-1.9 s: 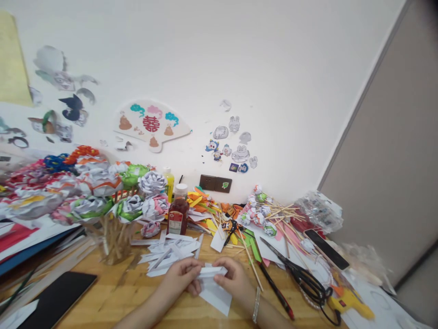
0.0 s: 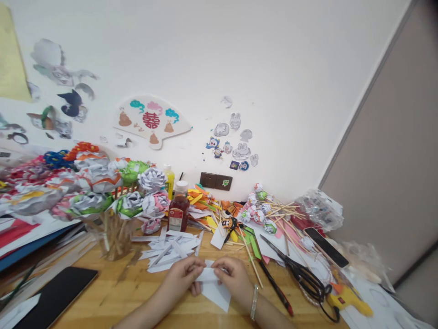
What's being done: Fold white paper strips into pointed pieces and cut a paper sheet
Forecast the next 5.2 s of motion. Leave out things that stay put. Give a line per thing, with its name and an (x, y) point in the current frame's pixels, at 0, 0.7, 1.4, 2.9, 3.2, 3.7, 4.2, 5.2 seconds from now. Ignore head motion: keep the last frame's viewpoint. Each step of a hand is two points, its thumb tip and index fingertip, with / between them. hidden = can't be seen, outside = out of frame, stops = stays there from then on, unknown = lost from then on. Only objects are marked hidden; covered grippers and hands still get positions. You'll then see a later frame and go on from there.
folded white paper strip: (208, 274) (208, 272) (207, 272) (207, 274) (206, 273) (207, 273) (208, 271) (210, 261)
right hand: (212, 270)/(211, 271) (214, 266)/(214, 266) (214, 267)/(213, 268) (215, 270)/(212, 265) (214, 272)/(208, 270) (214, 269)/(210, 270) (214, 272)/(210, 274) (217, 261)/(222, 266)

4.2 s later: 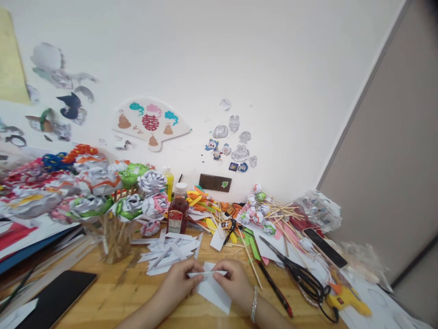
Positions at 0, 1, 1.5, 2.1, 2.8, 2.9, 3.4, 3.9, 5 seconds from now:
folded white paper strip: (207, 273) (209, 263) (210, 262) (207, 282) (208, 282) (207, 284) (211, 268) (212, 265) (211, 260)
left hand: (206, 274)/(203, 278) (206, 263)/(199, 276) (203, 259)/(201, 275) (206, 283)/(201, 297) (206, 283)/(201, 299) (207, 286)/(202, 299) (204, 267)/(193, 280) (203, 264)/(194, 279) (201, 258)/(195, 275)
right hand: (214, 274)/(210, 275) (217, 263)/(222, 268) (222, 257)/(222, 268) (211, 277)/(213, 284) (210, 279)/(209, 287) (209, 283)/(206, 291) (220, 261)/(222, 272) (222, 257)/(224, 267) (227, 253)/(230, 264)

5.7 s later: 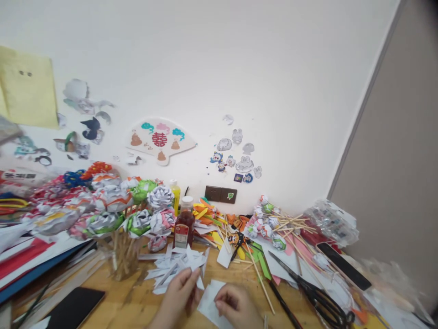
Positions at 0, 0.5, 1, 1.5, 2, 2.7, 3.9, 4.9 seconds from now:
folded white paper strip: (198, 280) (182, 288) (164, 298) stops
small white paper sheet: (214, 304) (216, 303) (216, 295) (212, 291) (212, 289) (216, 287) (215, 299) (216, 307)
left hand: (201, 269)/(197, 290) (197, 265)/(199, 282) (206, 278)/(202, 303) (217, 302)/(217, 302) (208, 278)/(208, 292) (210, 277)/(209, 293) (210, 282)/(210, 303) (215, 290)/(208, 318)
right hand: (214, 304)/(215, 307) outside/(207, 311) (223, 301)/(219, 308) (219, 305)/(213, 309) (215, 307)/(217, 290) (220, 304)/(217, 293) (213, 308)/(221, 309) (207, 320)/(216, 327)

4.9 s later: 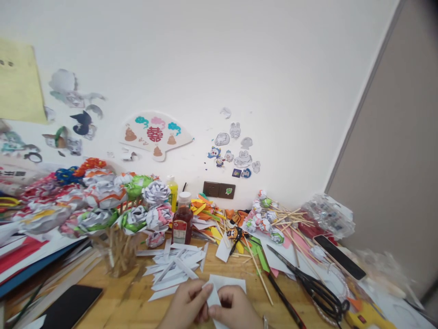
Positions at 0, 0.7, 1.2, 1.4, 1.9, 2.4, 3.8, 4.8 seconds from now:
small white paper sheet: (214, 302) (216, 297) (210, 283) (208, 280) (209, 277) (208, 280) (206, 273) (212, 273)
left hand: (214, 283)/(207, 309) (214, 281)/(205, 299) (207, 271)/(201, 288) (201, 266)/(197, 283) (204, 267)/(197, 284) (201, 264)/(199, 283) (211, 279)/(210, 292) (218, 288)/(215, 296)
right hand: (206, 312)/(215, 317) (210, 300)/(220, 310) (209, 305)/(213, 305) (211, 303)/(212, 300) (222, 282)/(227, 278) (215, 297)/(215, 280) (218, 305)/(204, 291) (213, 292)/(213, 295)

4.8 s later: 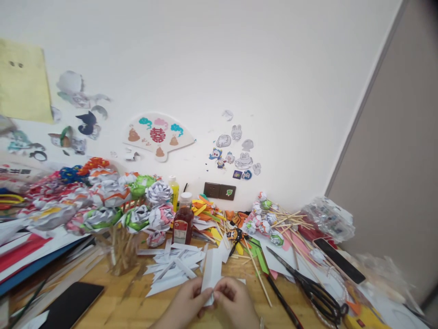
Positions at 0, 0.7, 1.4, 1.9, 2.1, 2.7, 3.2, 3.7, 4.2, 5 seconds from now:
small white paper sheet: (212, 273) (211, 274) (209, 272) (212, 273) (212, 274) (214, 278) (211, 273) (212, 274) (216, 270) (207, 290)
left hand: (218, 288)/(215, 296) (221, 301)/(215, 298) (220, 299)/(215, 301) (214, 290)/(215, 305) (214, 290)/(216, 305) (214, 292)/(219, 307) (220, 296)/(218, 306) (219, 300)/(216, 306) (217, 292)/(211, 291) (203, 267)/(197, 284)
right hand: (213, 292)/(213, 295) (217, 292)/(216, 293) (213, 292)/(215, 290) (212, 292)/(215, 296) (212, 291)/(216, 296) (211, 289)/(216, 293) (216, 292)/(215, 294) (215, 286)/(218, 286) (220, 281)/(226, 269) (221, 297)/(214, 291)

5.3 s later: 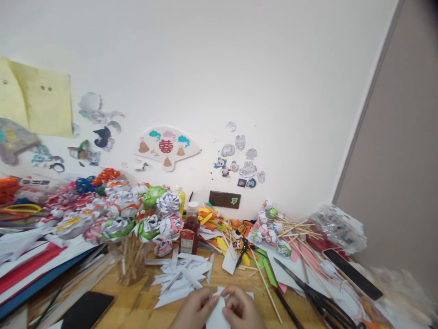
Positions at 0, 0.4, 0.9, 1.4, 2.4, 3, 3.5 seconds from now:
small white paper sheet: (218, 313) (221, 318) (222, 320) (223, 324) (226, 328) outside outside
left hand: (222, 295)/(210, 311) (222, 300)/(210, 314) (221, 303)/(213, 317) (220, 303)/(214, 317) (224, 305)/(213, 313) (222, 303)/(213, 313) (222, 302)/(214, 315)
right hand: (223, 308)/(223, 297) (223, 305)/(222, 296) (226, 306)/(220, 297) (226, 305)/(218, 305) (226, 303)/(221, 299) (226, 303)/(219, 303) (230, 309)/(217, 310)

